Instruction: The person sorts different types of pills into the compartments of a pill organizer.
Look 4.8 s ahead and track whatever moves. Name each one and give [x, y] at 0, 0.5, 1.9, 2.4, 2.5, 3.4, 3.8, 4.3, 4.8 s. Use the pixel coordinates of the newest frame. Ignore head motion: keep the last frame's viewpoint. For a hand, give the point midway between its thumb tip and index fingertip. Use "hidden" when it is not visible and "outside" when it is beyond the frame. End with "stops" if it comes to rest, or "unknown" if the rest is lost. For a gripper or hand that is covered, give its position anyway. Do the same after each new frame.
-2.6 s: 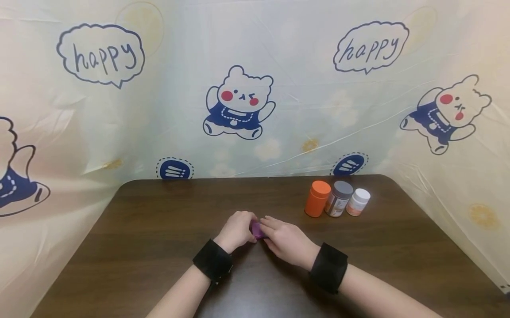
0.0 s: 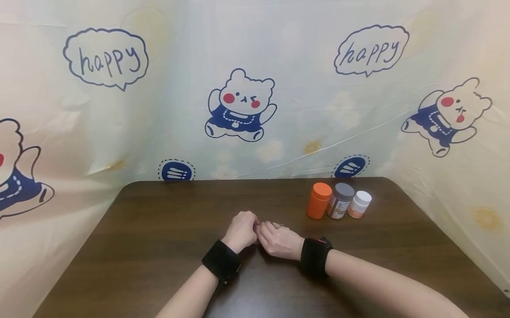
small pill organizer with purple lid: [257, 228] [260, 232] [267, 229] stops
left hand: [255, 236] [256, 240] [255, 237] [255, 237] [255, 238] [248, 251] stops
right hand: [257, 233] [257, 232] [256, 210] [257, 211] [257, 210] [327, 225] [367, 197] [362, 198] [366, 204]

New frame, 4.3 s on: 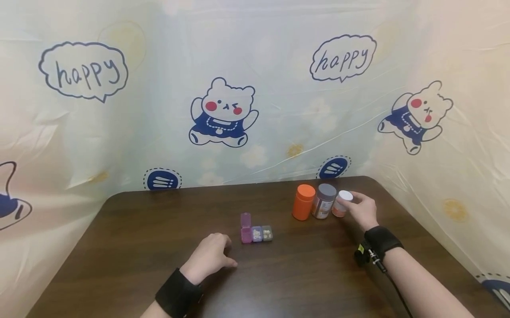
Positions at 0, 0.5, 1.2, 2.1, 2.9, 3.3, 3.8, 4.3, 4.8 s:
white pill bottle: [341, 206] [345, 212] [285, 258] [263, 284] stops
white bottle cap: [345, 196] [350, 203] [290, 244] [264, 274] stops
left hand: [232, 258] [233, 256] [250, 263] [264, 285] [266, 290] stops
right hand: [344, 197] [347, 202] [285, 248] [257, 282] [256, 280] [257, 279] [257, 282] [260, 278] [254, 284]

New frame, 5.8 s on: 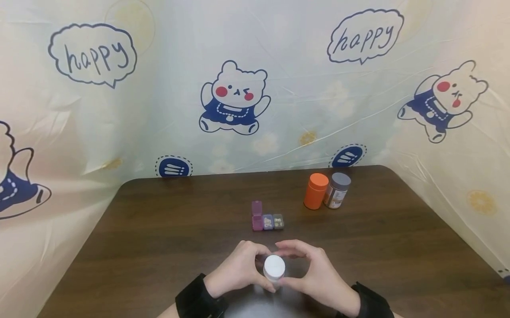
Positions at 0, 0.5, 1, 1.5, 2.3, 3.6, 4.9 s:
white pill bottle: [273, 276] [273, 276] [273, 275] [274, 276] [274, 275] [274, 273] [276, 262]
white bottle cap: [274, 266] [274, 267] [275, 265] [274, 265] [276, 264] [305, 253] hidden
left hand: [275, 280] [274, 278] [275, 281] [274, 279] [277, 278] [275, 279] [278, 268]
right hand: [273, 266] [265, 263] [271, 264] [267, 268] [265, 268] [297, 254] [274, 268]

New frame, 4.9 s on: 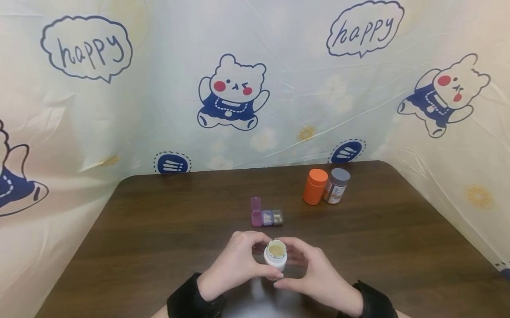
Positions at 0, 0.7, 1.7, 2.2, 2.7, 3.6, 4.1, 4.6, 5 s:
white pill bottle: [275, 258] [289, 225] [270, 209] [269, 211] [266, 210] [263, 210] [261, 209] [261, 210] [260, 213]
left hand: [278, 264] [251, 227] [251, 215] [251, 217] [252, 219] stops
right hand: [273, 264] [286, 228] [269, 212] [268, 211] [266, 211] [264, 212] [261, 210] stops

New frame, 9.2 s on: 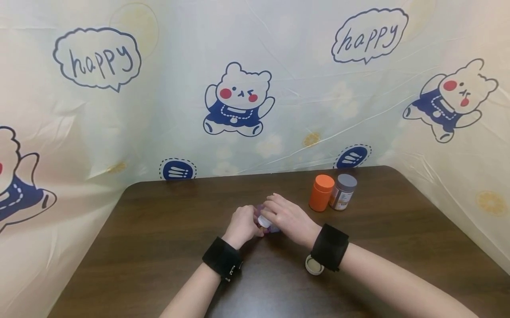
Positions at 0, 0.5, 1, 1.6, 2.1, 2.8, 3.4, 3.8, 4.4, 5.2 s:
white pill bottle: [265, 220] [266, 220] [265, 219] [269, 217] [277, 216] [284, 262] [282, 277] stops
white bottle cap: [315, 265] [315, 265] [315, 265] [315, 265] [315, 265] [315, 265] [315, 265] [315, 265] [314, 263] [299, 258]
left hand: [260, 227] [260, 227] [260, 228] [259, 228] [260, 227] [260, 226] [254, 244] [279, 272] [285, 280] [285, 281]
right hand: [265, 219] [265, 219] [265, 217] [270, 215] [276, 219] [275, 266] [275, 279] [302, 258] [310, 268] [294, 262]

